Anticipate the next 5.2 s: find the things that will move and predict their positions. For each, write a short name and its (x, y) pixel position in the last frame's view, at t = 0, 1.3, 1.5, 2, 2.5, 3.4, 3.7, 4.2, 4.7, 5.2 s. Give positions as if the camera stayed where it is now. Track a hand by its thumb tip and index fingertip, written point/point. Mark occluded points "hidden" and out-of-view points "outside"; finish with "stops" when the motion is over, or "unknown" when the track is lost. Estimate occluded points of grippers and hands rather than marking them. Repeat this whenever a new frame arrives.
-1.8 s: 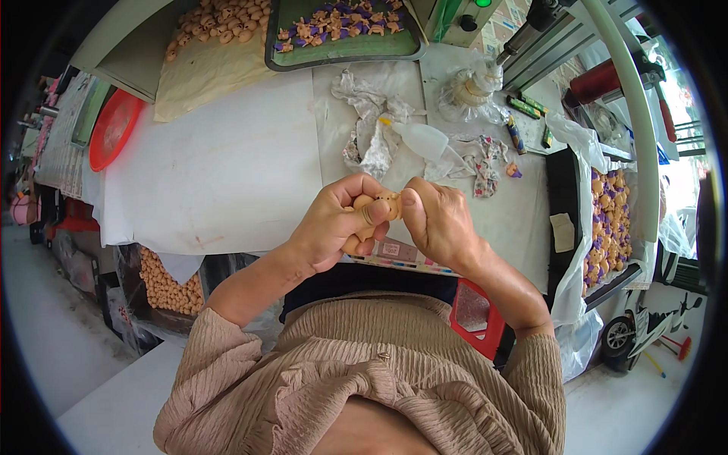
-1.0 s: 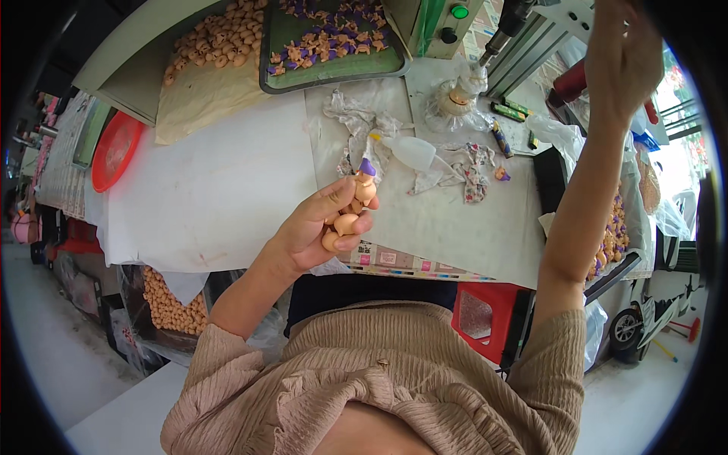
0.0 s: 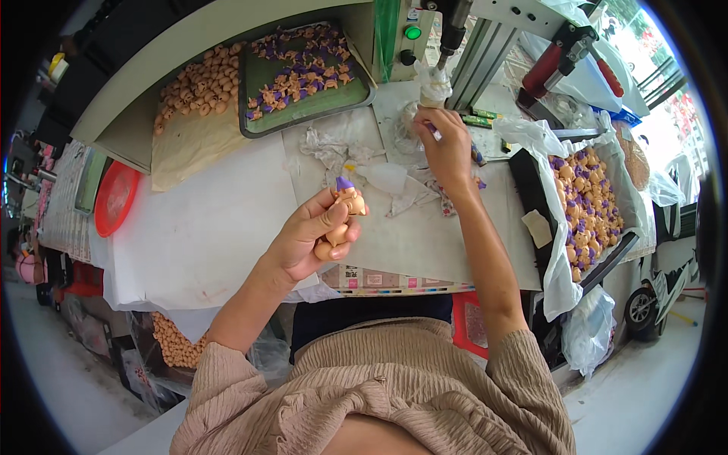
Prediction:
white press lever handle: hidden hidden hidden (626, 33) (564, 105) (536, 73) stops
white glue bottle with yellow tip: (386, 177) (386, 177) (386, 177) (386, 177) (386, 177) (386, 177) (416, 190) (422, 221) (416, 224) (423, 230)
handful of peach doll heads: (333, 238) hidden hidden hidden (388, 159) (301, 232) (307, 240) (322, 241) stops
peach and purple doll figure: (349, 197) (439, 117) (442, 117) (432, 116) hidden hidden hidden hidden hidden hidden
left hand: (340, 204)/(361, 194) (437, 124)/(430, 112) (440, 126)/(436, 111) (433, 126)/(425, 113) (401, 134)/(402, 124) (288, 203)/(312, 188) (304, 217)/(323, 203) (321, 220)/(336, 209) (324, 221)/(339, 211) (329, 225)/(339, 209)
right hand: (418, 123)/(423, 112) (539, 85)/(545, 70) outside unknown

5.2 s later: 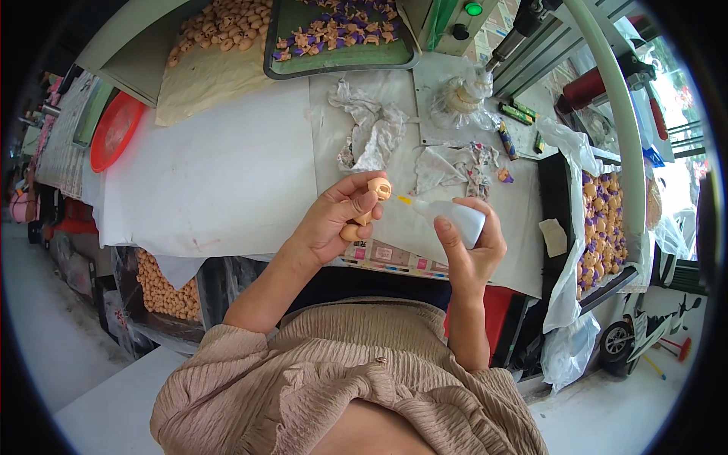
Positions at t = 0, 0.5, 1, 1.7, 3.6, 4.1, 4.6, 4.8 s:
white glue bottle with yellow tip: (456, 218) (453, 219) (461, 213) (397, 147) stops
handful of peach doll heads: (362, 214) (363, 215) (362, 213) (306, 200) (337, 205) (347, 201) (353, 200) (358, 194)
peach and purple doll figure: hidden hidden hidden hidden (372, 177) (390, 192) (396, 197) (401, 195)
left hand: (369, 194)/(382, 177) (371, 196)/(383, 174) (369, 192)/(381, 173) (289, 168)/(318, 158) (343, 167)/(368, 165) (375, 188)/(387, 183) (386, 190)/(394, 189) (395, 200)/(400, 185)
right hand: (437, 218)/(458, 204) (437, 219)/(456, 205) (445, 210)/(463, 199) (368, 82)/(371, 65) (386, 188)/(384, 170) (409, 201)/(405, 193) (414, 204)/(411, 198) (415, 206)/(415, 187)

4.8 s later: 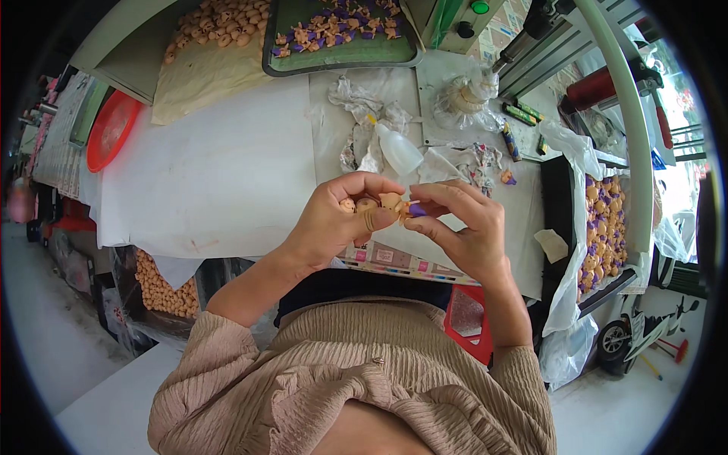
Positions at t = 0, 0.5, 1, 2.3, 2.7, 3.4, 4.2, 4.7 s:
handful of peach doll heads: (357, 206) (354, 215) (343, 218) (368, 242) (360, 231) (355, 230) (423, 166) hidden
peach and purple doll figure: hidden hidden hidden hidden hidden (502, 98) (566, 174) (640, 268)
peach and purple doll figure: (402, 207) (397, 217) (388, 217) (409, 227) (399, 205) (384, 193) (464, 131) (510, 109)
left hand: (396, 214)/(401, 196) (387, 226)/(399, 208) (370, 218)/(388, 207) (402, 218)/(405, 227) (382, 193)/(393, 210) (364, 186)/(385, 195) (458, 135)/(466, 129) (512, 120)/(507, 110)
right hand: (416, 219)/(417, 200) (407, 225)/(408, 216) (402, 217)/(403, 214) (407, 231)/(419, 229) (419, 194)/(423, 187) unknown

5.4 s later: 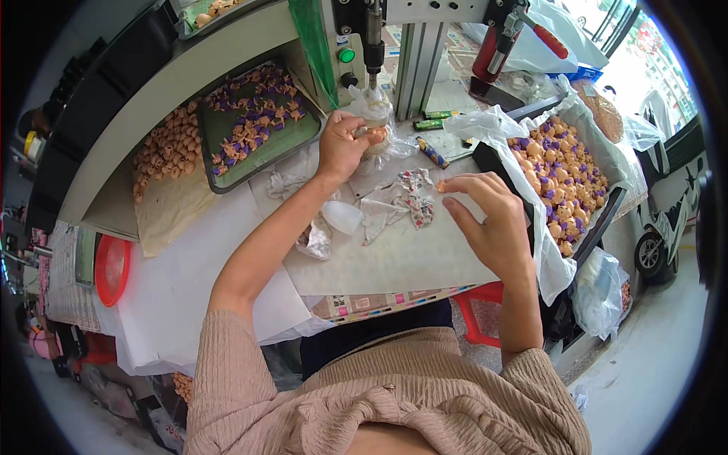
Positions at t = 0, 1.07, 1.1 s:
peach and purple doll figure: (374, 135) (361, 130) (358, 131)
left hand: (378, 136)/(367, 125) (361, 140)/(349, 129) (359, 141)/(347, 130)
right hand: (455, 204)/(456, 188) outside outside

